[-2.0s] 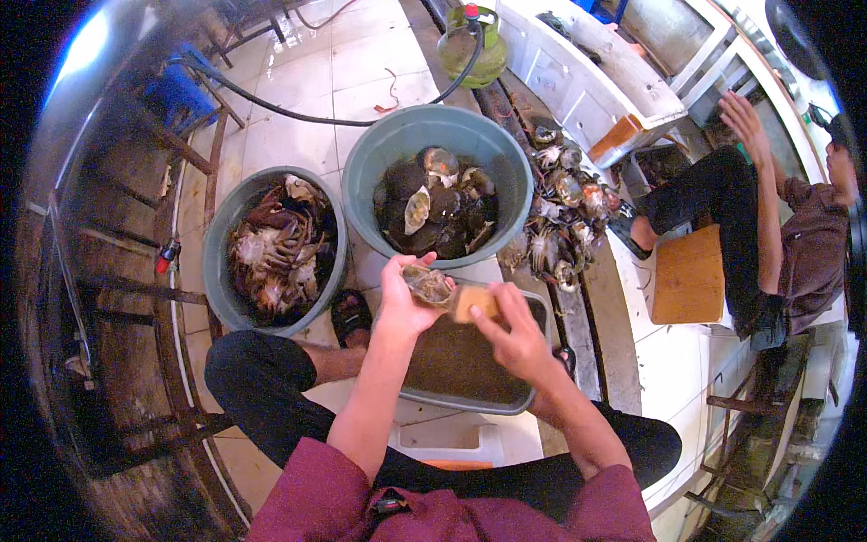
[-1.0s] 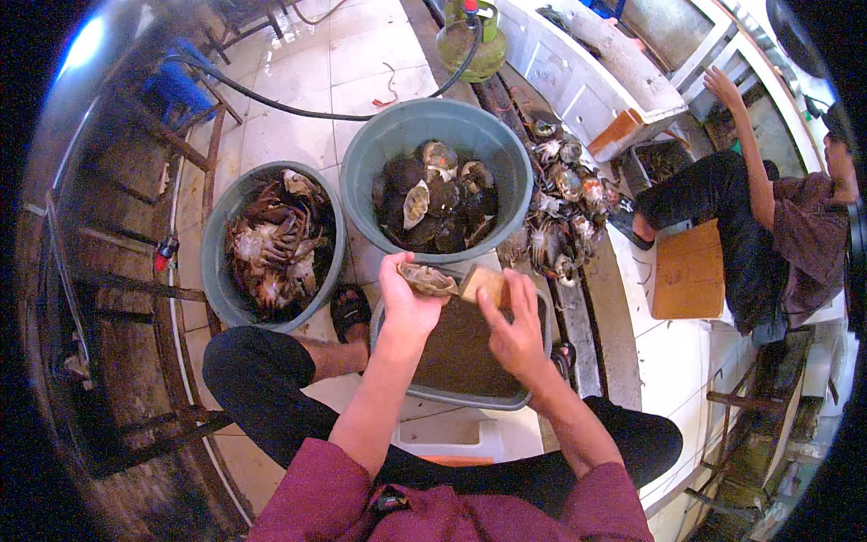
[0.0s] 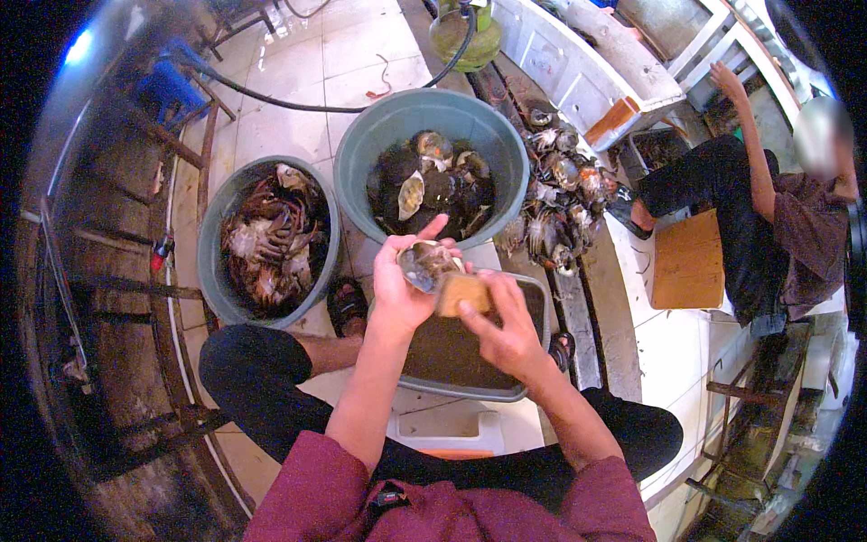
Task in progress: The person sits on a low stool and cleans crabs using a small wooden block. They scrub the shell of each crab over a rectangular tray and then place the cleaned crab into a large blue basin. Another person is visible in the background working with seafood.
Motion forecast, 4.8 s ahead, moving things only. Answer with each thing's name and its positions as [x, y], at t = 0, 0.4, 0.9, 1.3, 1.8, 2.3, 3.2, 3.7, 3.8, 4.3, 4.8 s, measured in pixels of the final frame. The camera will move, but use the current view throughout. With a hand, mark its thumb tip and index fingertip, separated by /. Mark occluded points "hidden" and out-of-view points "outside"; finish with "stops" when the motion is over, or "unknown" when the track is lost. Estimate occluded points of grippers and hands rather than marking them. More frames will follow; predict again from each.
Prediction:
small wooden scrubbing block: [463, 295] [458, 310] [478, 274] [494, 267] [464, 285] [506, 323] [486, 325] [484, 325] [485, 324] [467, 315] [492, 325]
detached crab top shell: [428, 266] [434, 268] [428, 270] [421, 263] [411, 260] [419, 287] [419, 303] [424, 283] [429, 248] [382, 185] [435, 206]
left hand: [406, 235]/[438, 215] [411, 239]/[443, 214] [391, 247]/[415, 196] [381, 254]/[392, 200] [372, 252]/[378, 196] [403, 269]/[413, 263] [415, 282]/[435, 283] [414, 251]/[437, 257] [421, 214]/[438, 212] [380, 193]/[383, 184] [542, 246]/[527, 234]
right hand: [497, 312]/[476, 290] [480, 328]/[458, 310] [483, 307]/[489, 276] [487, 297]/[501, 266] [467, 310]/[476, 280] [504, 331]/[511, 320] [487, 329]/[489, 315] [485, 328]/[487, 315] [487, 325]/[489, 312] [469, 317]/[470, 305] [493, 326]/[494, 319]

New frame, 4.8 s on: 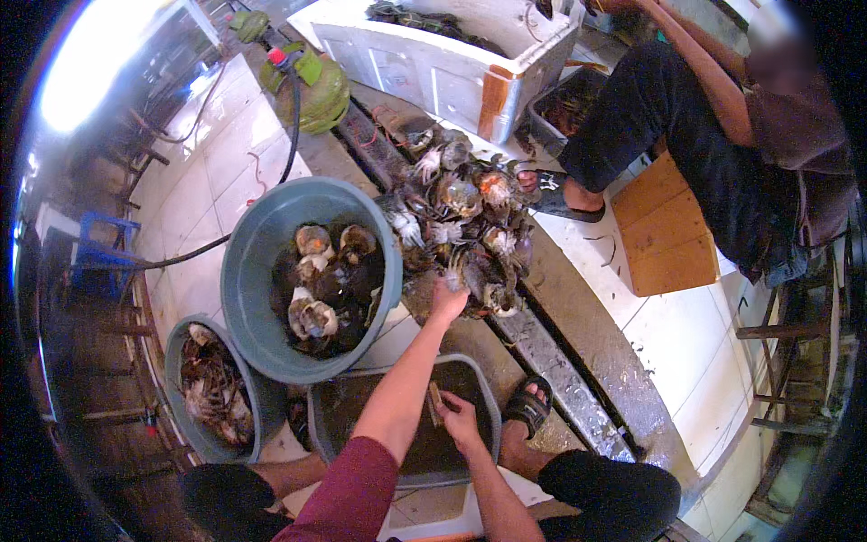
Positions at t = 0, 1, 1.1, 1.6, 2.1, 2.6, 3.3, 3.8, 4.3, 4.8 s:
small wooden scrubbing block: [436, 401] [441, 395] [438, 399] [436, 400] [435, 400] [463, 396] [374, 421] [368, 416] [379, 402] [356, 418]
pale crab body with legs: [470, 272] [471, 279] [465, 279] [461, 282] [430, 335] [379, 431] [394, 411] [371, 415] [366, 417] [366, 428]
left hand: [463, 288]/[445, 280] [461, 278]/[445, 268] [462, 278]/[448, 280] [469, 281]/[451, 270] [429, 321]/[427, 312] [360, 410]/[379, 404] [372, 399]/[397, 395] [346, 403]/[366, 396] [342, 394]/[370, 387] [390, 434]/[382, 399]
right hand: [436, 404]/[438, 392] [441, 399]/[444, 387] [438, 401]/[442, 390] [437, 404]/[440, 396] [434, 405]/[437, 392] [459, 402]/[464, 385] [395, 437]/[378, 425] [388, 433]/[367, 422] [405, 421]/[379, 408] [393, 434]/[356, 426]

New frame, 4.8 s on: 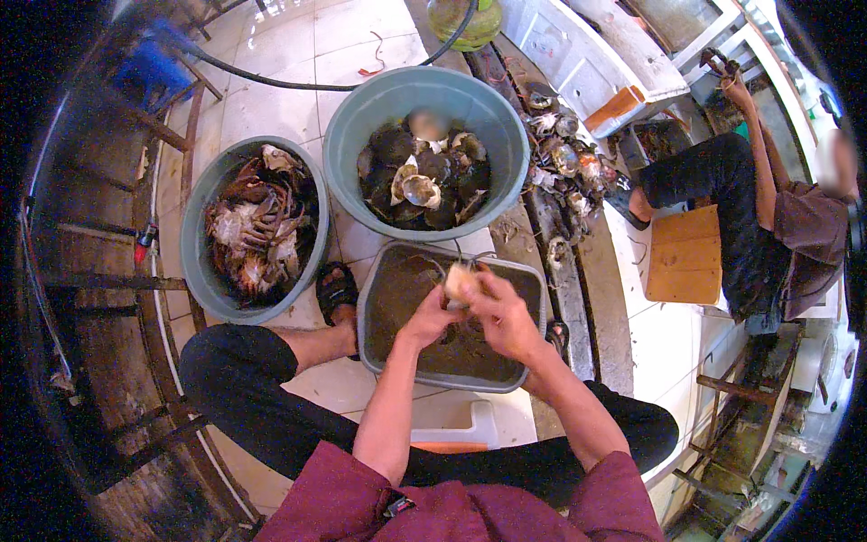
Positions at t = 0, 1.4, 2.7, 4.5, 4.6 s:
small wooden scrubbing block: [461, 282] [474, 240] [492, 248] [463, 264] [487, 256]
pale crab body with legs: [457, 298] [463, 270] [458, 255] [454, 275] [450, 275]
left hand: [470, 314]/[467, 282] [479, 270]/[477, 251] [440, 220]/[465, 221] [419, 234]/[454, 238] [419, 235]/[451, 239]
right hand: [484, 310]/[463, 287] [506, 271]/[488, 238] [509, 286]/[481, 256] [495, 293]/[474, 270] [505, 289]/[486, 264]

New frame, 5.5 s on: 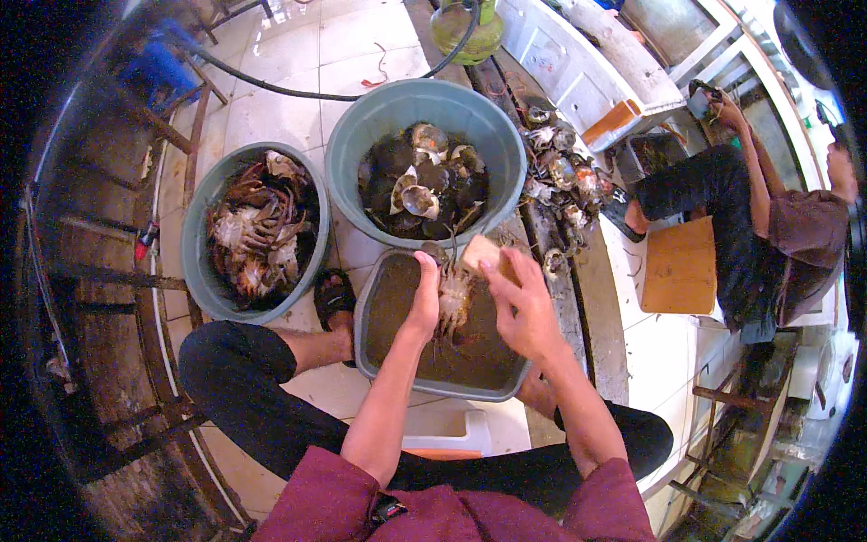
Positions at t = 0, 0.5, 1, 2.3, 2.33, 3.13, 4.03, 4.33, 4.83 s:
small wooden scrubbing block: [484, 256] [468, 267] [481, 279] [469, 306] [457, 310] [492, 318] [465, 287] [456, 297] [480, 295]
pale crab body with legs: [454, 294] [459, 294] [461, 289] [424, 316] [425, 317] [422, 317] [436, 287] [448, 282] [451, 284]
left hand: [422, 250]/[470, 257] [481, 303]/[479, 282] [480, 294]/[476, 275] [415, 296]/[431, 301] [414, 296]/[430, 302] [415, 296]/[439, 311] [425, 259]/[452, 268] [435, 257]/[462, 264] [437, 250]/[467, 263]
right hand: [501, 297]/[484, 267] [496, 304]/[470, 273] [503, 314]/[474, 287] [473, 317]/[471, 305] [464, 319]/[460, 306] [494, 320]/[493, 310] [478, 315]/[457, 296] [475, 323]/[460, 300] [487, 325]/[470, 306]

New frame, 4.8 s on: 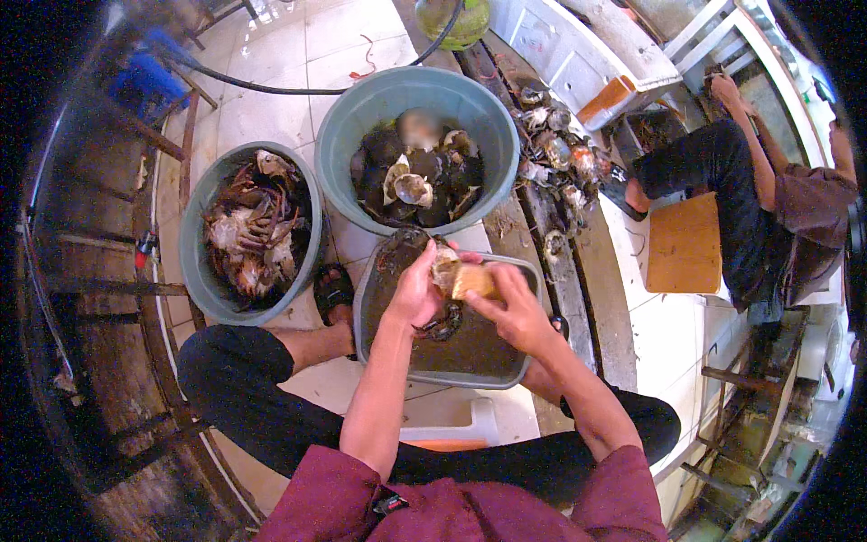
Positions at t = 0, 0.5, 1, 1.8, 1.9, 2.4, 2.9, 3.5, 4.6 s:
small wooden scrubbing block: [474, 282] [477, 280] [454, 268] [496, 249] [467, 259] [481, 220] [484, 296] [473, 310] [486, 315]
pale crab body with legs: [444, 272] [436, 272] [451, 293] [457, 281] [454, 288] [461, 276] [434, 294] [437, 308] [238, 282]
left hand: [429, 239]/[460, 250] [425, 241]/[456, 250] [474, 310]/[479, 279] [475, 307]/[479, 283] [475, 305]/[477, 283] [467, 300]/[466, 252] [445, 294]/[451, 279] [450, 314]/[448, 306] [239, 305]/[230, 273]
right hand: [484, 312]/[464, 294] [483, 309]/[469, 293] [491, 303]/[455, 280] [512, 286]/[483, 257] [500, 295]/[464, 269] [510, 257]/[482, 233] [490, 302]/[488, 287] [474, 315]/[473, 298] [482, 322]/[486, 309]

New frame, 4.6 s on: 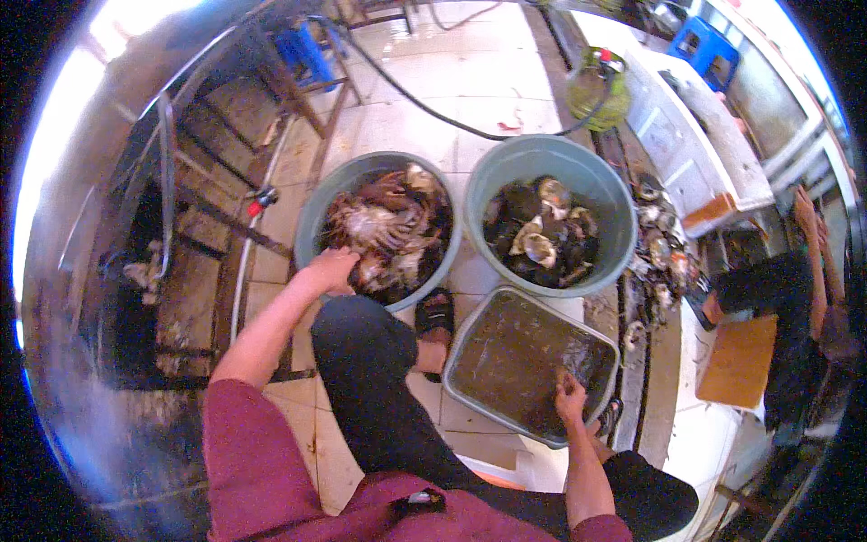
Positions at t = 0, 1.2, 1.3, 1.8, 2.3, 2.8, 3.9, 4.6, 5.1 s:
small wooden scrubbing block: [564, 379] [553, 384] [545, 383] hidden hidden hidden [557, 383] [563, 373] [569, 373]
pale crab body with legs: [360, 268] [365, 221] stops
crab body with orange roe: [662, 294] [662, 294] [662, 294] [655, 300] [661, 299] [661, 301] [631, 340] [516, 360] [521, 367]
left hand: [353, 289]/[356, 257] [652, 307]/[646, 310] [651, 292]/[640, 293] [648, 287]/[646, 289] [662, 302]/[645, 294] [657, 308]/[646, 300] [617, 361]/[619, 334] [499, 337]/[517, 344] [510, 348]/[518, 354]
right hand: [558, 384]/[564, 374] [550, 384]/[558, 378] [541, 382]/[549, 380] [531, 378]/[533, 378] [524, 384]/[533, 376] [529, 380]/[533, 379] [549, 389]/[558, 382] [562, 383]/[570, 369] [565, 378]/[574, 365]

